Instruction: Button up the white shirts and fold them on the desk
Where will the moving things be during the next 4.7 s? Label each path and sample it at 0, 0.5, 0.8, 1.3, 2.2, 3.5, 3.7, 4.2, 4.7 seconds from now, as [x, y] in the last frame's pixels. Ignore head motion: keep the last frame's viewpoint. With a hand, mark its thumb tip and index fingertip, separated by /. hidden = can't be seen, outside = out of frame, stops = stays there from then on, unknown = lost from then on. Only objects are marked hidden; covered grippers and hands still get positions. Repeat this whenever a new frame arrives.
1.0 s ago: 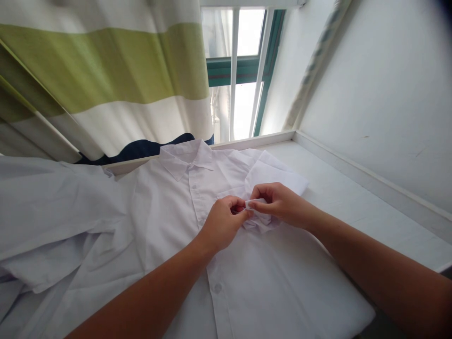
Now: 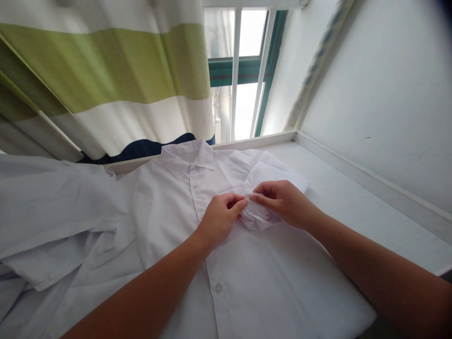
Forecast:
left hand: [251, 201]/[254, 204] [250, 202]/[251, 207] [249, 202]/[250, 208] [249, 203]/[251, 209] [254, 208]/[251, 213] [252, 203]/[249, 207] [248, 198]/[243, 201] [250, 201]/[250, 205] [250, 195]/[250, 198]
right hand: [250, 197]/[253, 204] [252, 203]/[253, 206] [252, 204]/[251, 206] [251, 205]/[252, 206] [254, 208]/[260, 208] [251, 203]/[250, 206] [252, 198]/[253, 200] [250, 198]/[251, 202] [259, 191]/[261, 193]

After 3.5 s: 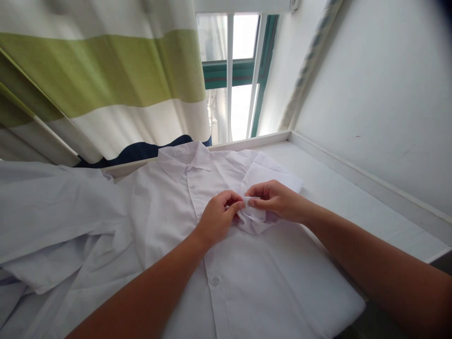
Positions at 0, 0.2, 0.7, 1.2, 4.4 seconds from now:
left hand: [246, 202]/[245, 207] [243, 197]/[239, 200] [245, 200]/[245, 204] [245, 195]/[245, 197] [276, 211]/[283, 185]
right hand: [246, 203]/[245, 206] [246, 198]/[248, 199] [244, 198]/[246, 201] [253, 190]/[255, 193] outside

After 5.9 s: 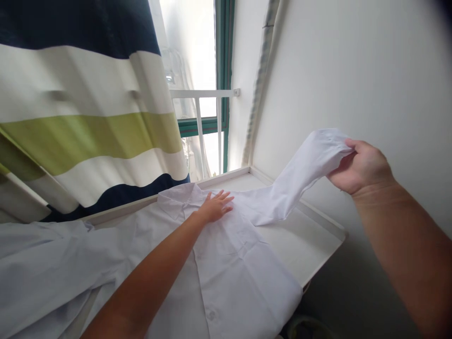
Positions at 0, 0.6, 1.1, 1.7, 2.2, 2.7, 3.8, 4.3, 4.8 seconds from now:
white long-sleeved button-up shirt: [215, 275] [179, 296] [184, 302] [198, 282] [197, 283] [205, 277] [210, 276] [210, 277] [204, 280]
left hand: [232, 208]/[235, 199] [109, 245]/[117, 234] [98, 249]/[107, 243] [134, 237]/[128, 235] [119, 245]/[119, 237] [229, 192]/[221, 191] [236, 191]/[234, 186] [241, 201]/[246, 194] [163, 221]/[167, 215]
right hand: [341, 142]/[328, 136] [186, 170]/[182, 170] [129, 232]/[131, 223] [222, 218]/[222, 206] [228, 231]/[228, 210] [244, 225]/[246, 217] [241, 222]/[240, 209] [235, 238]/[235, 218] [228, 212]/[230, 200]

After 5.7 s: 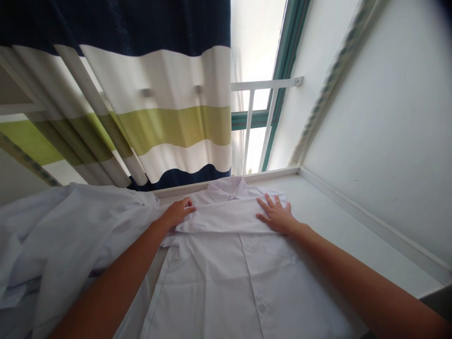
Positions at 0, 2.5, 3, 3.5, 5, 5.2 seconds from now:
white long-sleeved button-up shirt: [244, 269] hidden [236, 303] [233, 302] [250, 280] [247, 278]

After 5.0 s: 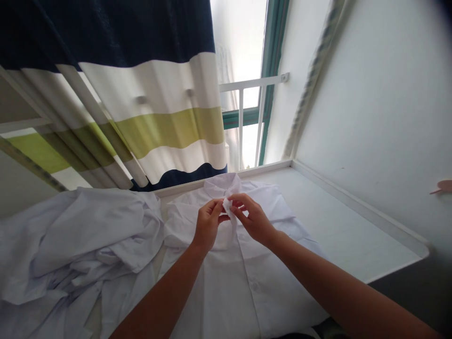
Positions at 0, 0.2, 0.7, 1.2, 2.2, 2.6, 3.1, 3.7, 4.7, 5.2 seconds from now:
left hand: [223, 201]/[229, 203] [222, 208]/[227, 207] [223, 212]/[226, 216] [219, 211]/[221, 216] [228, 216]/[227, 216] [226, 214]/[227, 215] [226, 214]/[227, 217] [230, 216]/[231, 216] stops
right hand: [232, 207]/[228, 201] [227, 212]/[223, 207] [228, 217]/[224, 216] [235, 218]/[236, 215] [230, 217]/[229, 217] [230, 216]/[229, 217] [229, 218]/[229, 220] [231, 218]/[236, 219] stops

